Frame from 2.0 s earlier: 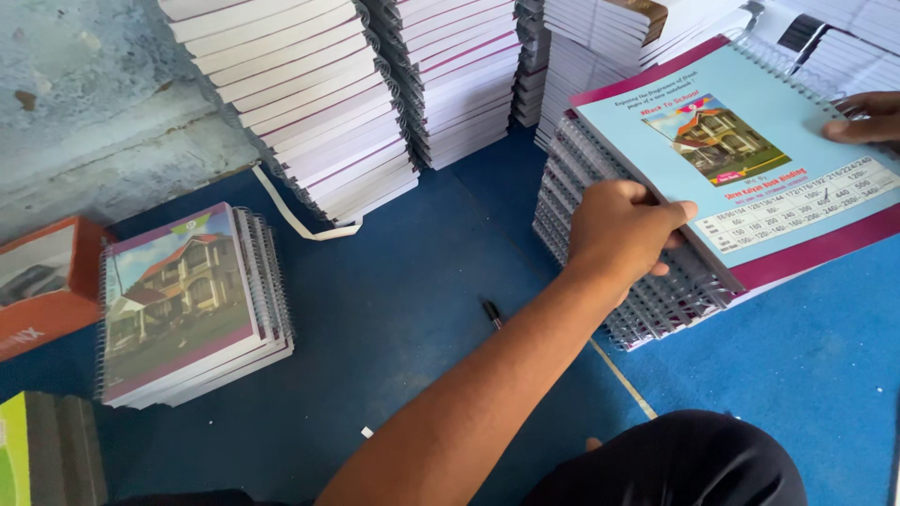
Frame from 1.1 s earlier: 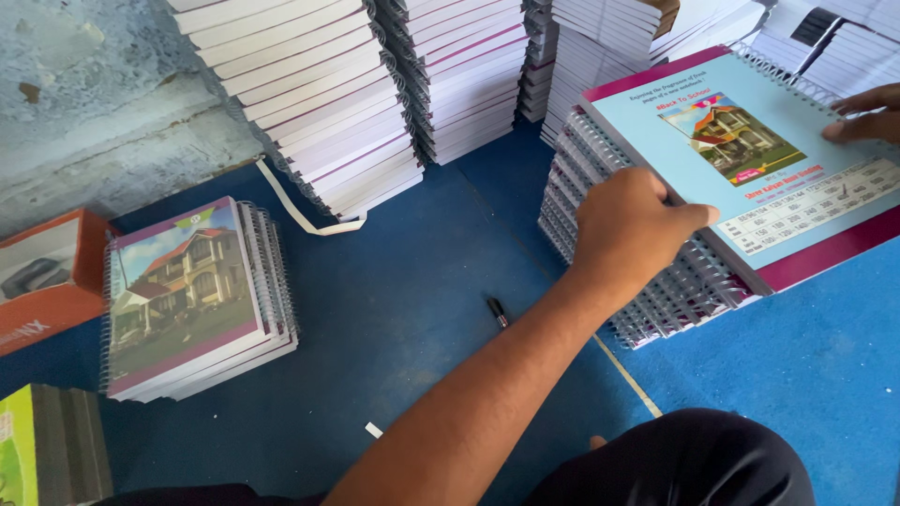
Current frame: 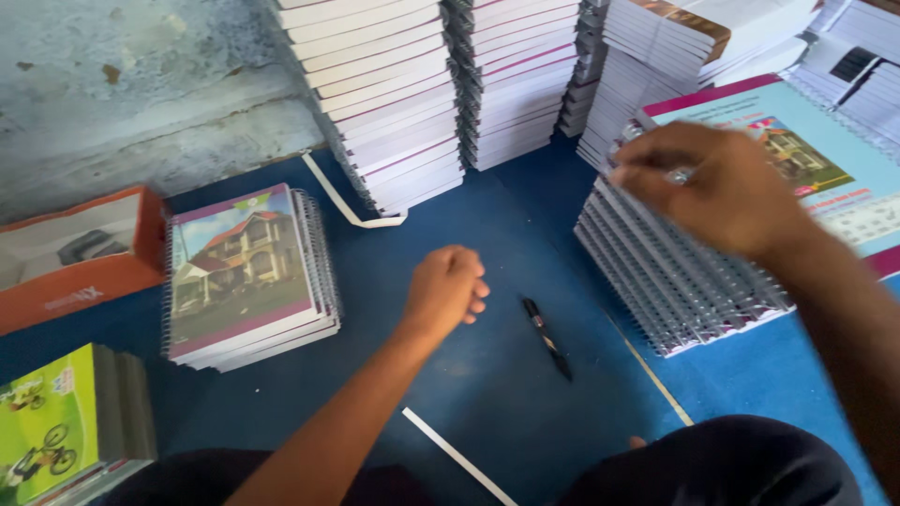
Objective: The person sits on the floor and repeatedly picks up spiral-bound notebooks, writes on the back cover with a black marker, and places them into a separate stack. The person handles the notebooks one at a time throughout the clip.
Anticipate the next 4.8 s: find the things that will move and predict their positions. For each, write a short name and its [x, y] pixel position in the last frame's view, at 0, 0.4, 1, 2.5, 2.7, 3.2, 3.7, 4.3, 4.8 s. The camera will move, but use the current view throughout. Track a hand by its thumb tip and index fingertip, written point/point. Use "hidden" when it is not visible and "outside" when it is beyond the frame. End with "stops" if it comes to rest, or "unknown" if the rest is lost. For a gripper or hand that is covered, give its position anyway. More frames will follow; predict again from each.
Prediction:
spiral notebook with house picture and light blue back cover: [236, 267] [236, 267] [236, 267] [236, 267] [235, 263] [234, 263] [240, 263] [236, 255] [295, 255]
left hand: [469, 257]/[480, 271] [393, 305]/[405, 316] [412, 316]/[418, 323] [188, 290]/[175, 314] [192, 295]/[179, 313] [191, 288]/[190, 291] [188, 277]/[205, 280] [199, 264]/[206, 253] [253, 262]/[259, 239]
right hand: [618, 176]/[620, 162] [485, 294]/[480, 281] [480, 323]/[477, 309] [478, 341]/[477, 325] [473, 339]/[473, 323] [502, 280]/[477, 308] [490, 288]/[470, 315] stops

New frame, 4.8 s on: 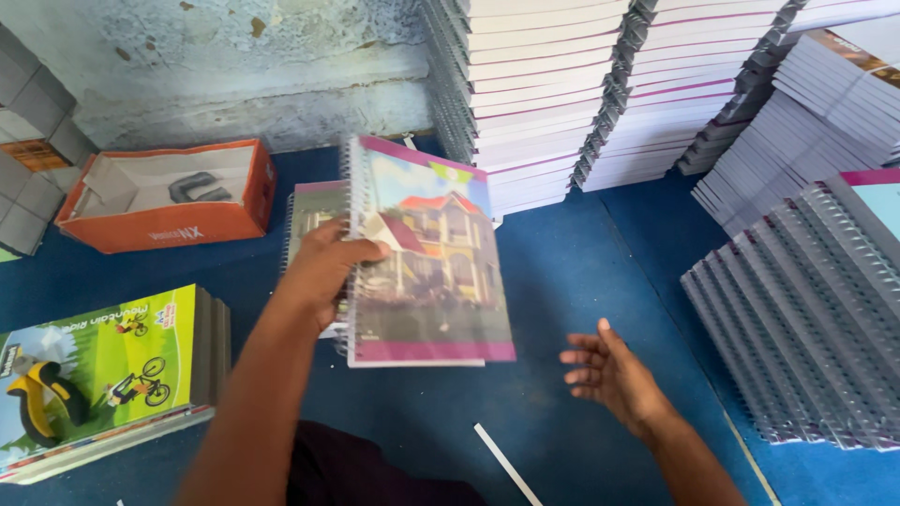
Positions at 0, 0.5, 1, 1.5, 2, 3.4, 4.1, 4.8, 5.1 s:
spiral notebook with house picture and light blue back cover: [426, 253] [502, 319] [588, 340] [583, 364] [591, 353] [542, 370] stops
black marker: [626, 350] [626, 350] [626, 350] [626, 350] [626, 350] [626, 350] [628, 352] [657, 337] [624, 333]
left hand: [382, 251]/[386, 226] [486, 319]/[498, 290] [529, 373]/[558, 344] [530, 381]/[571, 377] [505, 334]/[542, 330] [487, 355]/[480, 340] [479, 357]/[487, 326] [484, 366]/[487, 326] [483, 366]/[486, 325]
right hand: [605, 321]/[567, 342] [555, 371]/[552, 355] [593, 348]/[556, 371] [674, 328]/[606, 341] [683, 332]/[623, 335] [589, 375]/[590, 362] [612, 370]/[635, 363] [650, 342]/[658, 346] [625, 326]/[623, 333]

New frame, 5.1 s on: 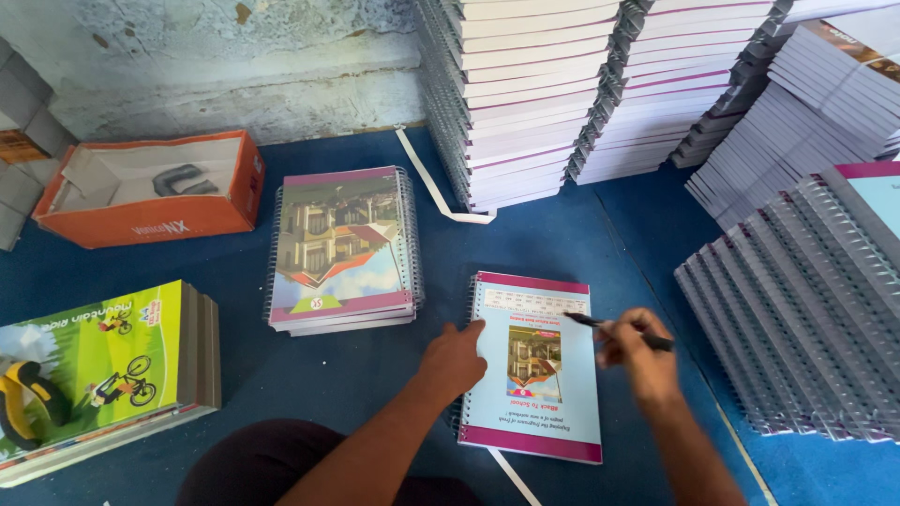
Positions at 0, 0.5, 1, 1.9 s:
black marker: [619, 330] [565, 313] [553, 311] [558, 310]
right hand: [619, 322]/[616, 329] [546, 306]/[540, 298] [530, 309]/[527, 301] [535, 308]/[531, 300]

